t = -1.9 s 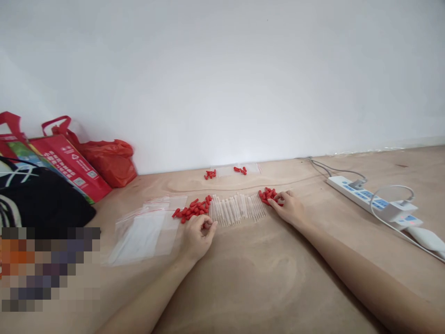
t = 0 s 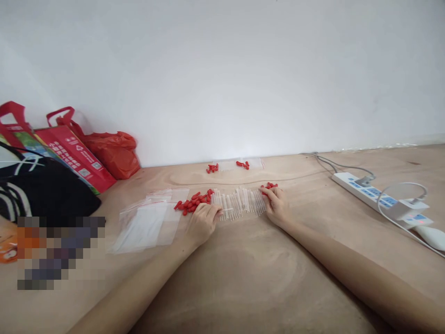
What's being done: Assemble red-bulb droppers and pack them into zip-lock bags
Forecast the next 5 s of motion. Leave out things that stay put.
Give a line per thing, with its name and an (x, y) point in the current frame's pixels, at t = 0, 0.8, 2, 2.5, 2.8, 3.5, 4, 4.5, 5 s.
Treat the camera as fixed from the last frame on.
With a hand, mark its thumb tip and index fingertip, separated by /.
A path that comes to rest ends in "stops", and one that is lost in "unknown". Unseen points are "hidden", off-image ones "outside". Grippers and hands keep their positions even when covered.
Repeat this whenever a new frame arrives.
red rubber bulb: (264, 188) (246, 211) (248, 213) (248, 213) (248, 212) (248, 216) (247, 218) (247, 219) (250, 215)
clear glass dropper tube: (224, 211) (234, 214) (236, 214) (235, 213) (236, 213) (237, 217) stops
left hand: (221, 213)/(221, 214) (229, 215)/(232, 216) (231, 217)/(234, 215) (230, 216)/(233, 214) (230, 217)/(234, 214) (232, 219)/(236, 217) (232, 221)/(237, 219) (234, 221)/(239, 221) (233, 220)/(234, 217)
right hand: (264, 198)/(259, 191) (247, 214)/(239, 210) (245, 217)/(242, 216) (244, 216)/(242, 214) (244, 217)/(241, 215) (244, 220)/(241, 219) (243, 222)/(240, 220) (241, 224)/(240, 222) (245, 221)/(244, 216)

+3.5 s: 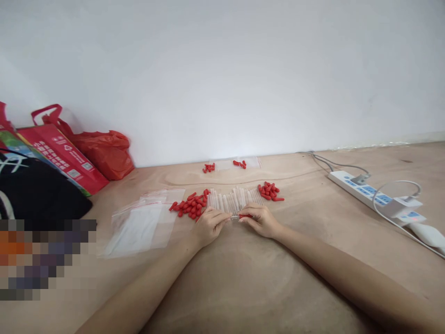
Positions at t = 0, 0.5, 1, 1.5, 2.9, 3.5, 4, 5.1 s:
red rubber bulb: (244, 216) (244, 218) (243, 219) (246, 214) (281, 180) (278, 185) stops
clear glass dropper tube: (233, 217) (233, 218) (232, 219) (235, 217) (288, 195) hidden hidden (285, 197)
red rubber bulb: hidden hidden hidden hidden hidden hidden (278, 195) (252, 210)
left hand: (229, 219)/(232, 217) (229, 221)/(233, 219) (230, 221)/(235, 221) (229, 220)/(230, 217) (225, 215)/(228, 213) (222, 214)/(225, 213) (221, 213)/(224, 213) (237, 193)/(233, 194)
right hand: (241, 220)/(237, 219) (239, 222)/(237, 220) (237, 224)/(236, 222) (242, 220)/(240, 216) (279, 183)/(280, 181) (277, 194)/(280, 192) (275, 198)/(277, 199) (255, 213)/(254, 212)

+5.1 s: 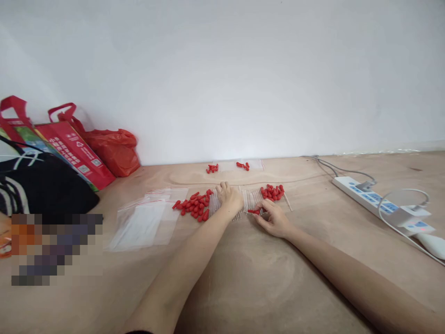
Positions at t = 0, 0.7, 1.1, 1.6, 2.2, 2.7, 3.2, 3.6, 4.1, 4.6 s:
red rubber bulb: (254, 212) (242, 216) (246, 215) (245, 218) (246, 221) (245, 224) (246, 213) (257, 188) (267, 185) hidden
clear glass dropper tube: (223, 196) (228, 216) (233, 215) (234, 218) (236, 221) (235, 223) (235, 217) (247, 202) (272, 201) (271, 201)
left hand: (239, 194)/(235, 195) (222, 217)/(227, 216) (226, 217)/(231, 216) (228, 220)/(234, 218) (229, 224)/(236, 222) (231, 224)/(240, 224) (232, 219)/(233, 219) (228, 216)/(230, 212) (228, 218)/(229, 212) (233, 224)/(229, 213)
right hand: (256, 215)/(256, 214) (242, 218)/(236, 216) (245, 218)/(241, 217) (243, 221)/(237, 220) (243, 225)/(239, 225) (241, 228)/(237, 227) (241, 219)/(242, 211) (252, 194)/(249, 190) (267, 190)/(271, 191) (263, 191)/(262, 192)

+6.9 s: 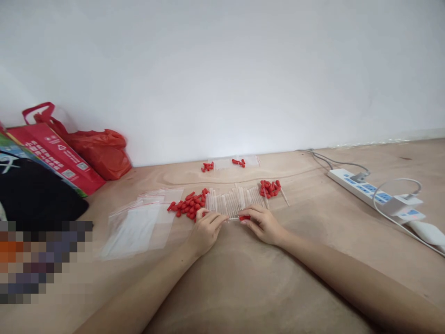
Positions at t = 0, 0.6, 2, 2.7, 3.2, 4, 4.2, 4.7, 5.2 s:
red rubber bulb: (245, 218) (246, 224) (246, 213) (283, 178) (285, 182) (281, 186) stops
clear glass dropper tube: (233, 219) (235, 223) (234, 219) (287, 193) (286, 195) hidden hidden hidden hidden
left hand: (224, 220)/(229, 220) (224, 224)/(233, 224) (229, 223)/(236, 220) (232, 226)/(235, 223) (232, 225)/(235, 223) (232, 225)/(234, 224) (232, 225)/(234, 224) (227, 219)/(229, 216) (220, 208)/(218, 206)
right hand: (244, 222)/(237, 218) (244, 227)/(239, 226) (242, 219)/(241, 209) (280, 181)/(280, 179) (282, 180)/(283, 183) (276, 192)/(278, 192) (278, 196)/(278, 190) (286, 183)/(285, 182) (259, 206)/(255, 197)

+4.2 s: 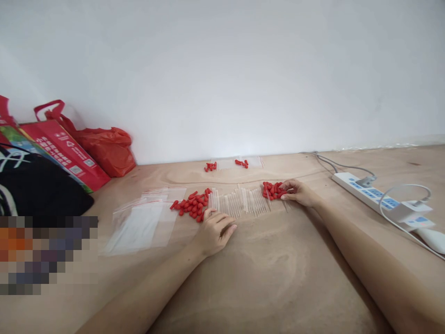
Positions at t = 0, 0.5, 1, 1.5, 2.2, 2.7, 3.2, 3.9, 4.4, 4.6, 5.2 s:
red rubber bulb: hidden hidden (266, 200) (259, 217) (258, 213) (248, 219) (248, 221) (246, 227) (246, 227) (245, 228) (252, 203)
clear glass dropper tube: hidden hidden hidden (214, 198) (224, 201) (235, 220) (236, 221) (237, 227) (236, 227) (235, 228) (240, 215)
left hand: (234, 226)/(237, 225) (230, 219)/(231, 216) (222, 208)/(220, 206) (231, 199)/(224, 200) (229, 198)/(229, 201) (229, 223)/(236, 222) (230, 223)/(237, 220) (230, 227)/(239, 227) (233, 228)/(240, 214) (234, 228)/(241, 214) (233, 223)/(233, 205)
right hand: (281, 198)/(281, 192) (290, 185)/(289, 184) (262, 207)/(258, 199) (256, 220)/(250, 211) (256, 216)/(252, 213) (246, 223)/(240, 220) (245, 227)/(241, 223) (247, 231)/(241, 231) (245, 232)/(240, 231) (244, 233)/(239, 233) (247, 206)/(244, 199)

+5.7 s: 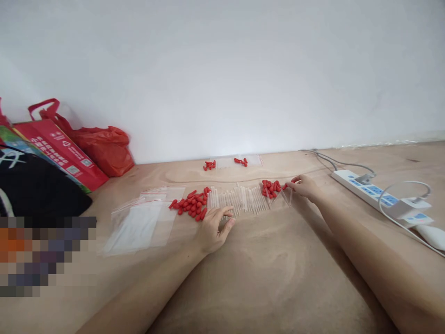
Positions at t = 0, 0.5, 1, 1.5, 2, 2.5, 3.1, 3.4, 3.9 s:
red rubber bulb: hidden hidden hidden hidden hidden hidden (274, 193) (256, 204) (244, 218)
left hand: (232, 221)/(234, 209) (232, 221)/(235, 212) (233, 222)/(234, 214) (233, 222)/(235, 214) (223, 212)/(223, 209) (212, 206)/(211, 203) (211, 200)/(205, 201) (212, 198)/(207, 201) (211, 194)/(205, 198)
right hand: (288, 184)/(291, 184) (285, 183)/(284, 183) (282, 185)/(281, 182) (277, 184)/(278, 183) (272, 188)/(271, 189) (270, 190)/(271, 188) (274, 183)/(271, 185) (254, 208)/(256, 208) (246, 222)/(249, 219)

